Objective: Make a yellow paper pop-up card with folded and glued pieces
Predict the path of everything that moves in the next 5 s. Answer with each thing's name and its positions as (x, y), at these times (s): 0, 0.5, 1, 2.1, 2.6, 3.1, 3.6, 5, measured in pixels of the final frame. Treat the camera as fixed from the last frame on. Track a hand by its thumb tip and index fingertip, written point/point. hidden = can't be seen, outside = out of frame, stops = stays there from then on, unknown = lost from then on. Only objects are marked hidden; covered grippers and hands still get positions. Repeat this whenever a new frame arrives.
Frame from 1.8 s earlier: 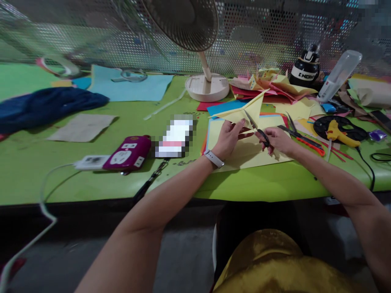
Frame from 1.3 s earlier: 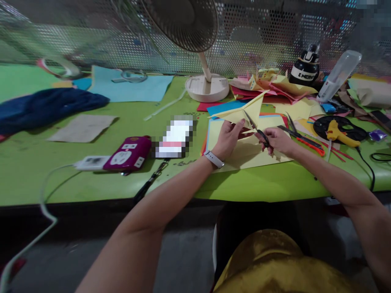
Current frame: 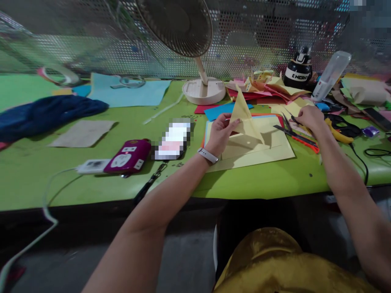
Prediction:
folded yellow paper piece: (244, 119) (246, 122) (247, 127) (254, 130) (251, 132) (253, 137) (256, 136) (259, 143)
left hand: (242, 119)/(234, 118) (243, 120)/(235, 118) (232, 110)/(238, 120) (248, 124)/(245, 129) (245, 132)/(242, 124) (246, 138)/(249, 136) (248, 141)/(251, 140) (252, 150)/(254, 151)
right hand: (292, 119)/(297, 120) (260, 133)/(252, 124) (256, 135)/(254, 138) (257, 132)/(248, 122) (257, 133)/(252, 133) (256, 137)/(258, 138) (259, 138)/(263, 141) (261, 140)/(265, 143)

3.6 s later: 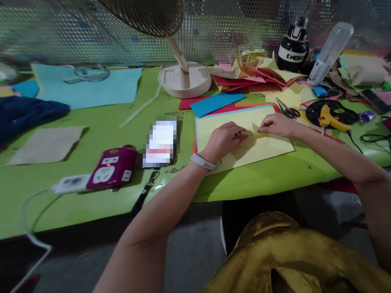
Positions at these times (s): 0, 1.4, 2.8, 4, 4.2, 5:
folded yellow paper piece: (252, 130) (256, 137) (256, 138) (256, 136) stops
left hand: (244, 136)/(246, 133) (249, 145)/(251, 146) (253, 148)/(254, 142) (256, 153)/(256, 142) stops
right hand: (255, 132)/(260, 134) (258, 133)/(261, 135) (256, 132)/(259, 134) (262, 135)/(256, 134) (264, 134)/(257, 135) (268, 134)/(256, 132)

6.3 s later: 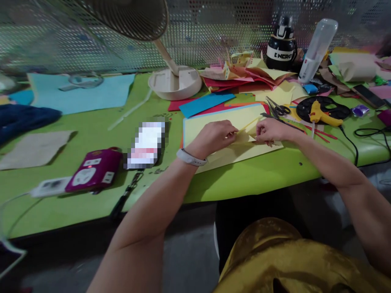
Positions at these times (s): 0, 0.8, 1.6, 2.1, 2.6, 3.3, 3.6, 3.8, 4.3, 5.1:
left hand: (234, 134)/(238, 136) (240, 134)/(239, 137) (240, 135)/(243, 135) (241, 135)/(242, 136) (246, 139)/(243, 139) (247, 141)/(246, 142) (247, 140)/(246, 141) (245, 139)/(247, 141) (244, 139)/(246, 142) (254, 155)/(248, 141)
right hand: (254, 141)/(260, 139) (251, 136)/(248, 135) (243, 135)/(251, 138) (246, 135)/(250, 136) (247, 135)/(248, 135) (250, 131)/(248, 134) (251, 131)/(248, 134) stops

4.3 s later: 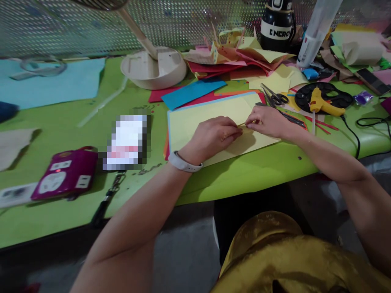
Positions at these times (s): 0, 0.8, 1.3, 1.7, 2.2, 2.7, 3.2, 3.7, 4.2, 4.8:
left hand: (239, 132)/(241, 135) (249, 150)/(244, 134) (255, 158)/(245, 133) (240, 137)/(239, 129) (239, 130)/(234, 125) (237, 134)/(240, 135) (235, 135)/(241, 134) (235, 136)/(242, 133) (235, 135)/(241, 134) (241, 154)/(244, 135)
right hand: (248, 124)/(245, 127) (247, 127)/(244, 127) (246, 128)/(246, 129) (244, 130)/(244, 129) (244, 128)/(244, 129) (244, 127)/(243, 128) (244, 124)/(241, 125) (245, 124)/(241, 125) (245, 125)/(243, 128) (248, 131)/(249, 134)

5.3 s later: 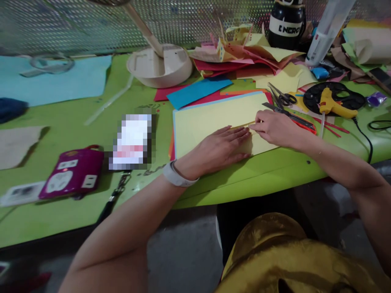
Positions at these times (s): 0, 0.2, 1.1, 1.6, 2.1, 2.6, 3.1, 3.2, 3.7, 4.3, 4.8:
folded yellow paper piece: (248, 128) (248, 127) (249, 127) (248, 127) (247, 129) (246, 129) (247, 129) (246, 128) (243, 131) (245, 130) (240, 132)
left hand: (247, 155)/(250, 136) (247, 155)/(251, 137) (247, 155)/(251, 136) (247, 155)/(251, 136) (248, 155)/(251, 136) (250, 158)/(253, 135) (250, 157)/(253, 135) (250, 157)/(254, 135) (239, 161)/(240, 140) (259, 138)/(244, 144) (241, 143)/(225, 151)
right hand: (257, 130)/(253, 133) (258, 127)/(251, 131) (259, 127)/(255, 133) (258, 127)/(255, 134) (253, 130)/(251, 131) (253, 133)/(249, 126) stops

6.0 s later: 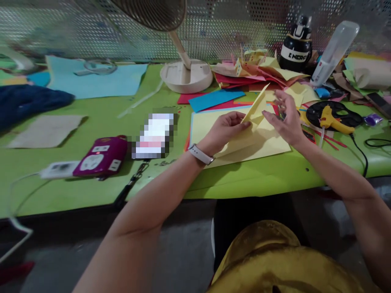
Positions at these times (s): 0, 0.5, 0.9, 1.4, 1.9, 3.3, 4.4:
folded yellow paper piece: (254, 114) (258, 119) (258, 120) (258, 121) (256, 120) (252, 121) (256, 124)
left hand: (255, 125)/(249, 121) (258, 121)/(254, 129) (258, 122)/(254, 129) (260, 124)/(257, 133) (260, 121)/(249, 130) (256, 119)/(252, 127) (262, 130)/(256, 133)
right hand: (260, 113)/(266, 92) (254, 122)/(258, 116) (254, 124)/(256, 116) (251, 133)/(257, 120) (254, 125)/(256, 112) (256, 125)/(254, 124) (257, 119)/(258, 117)

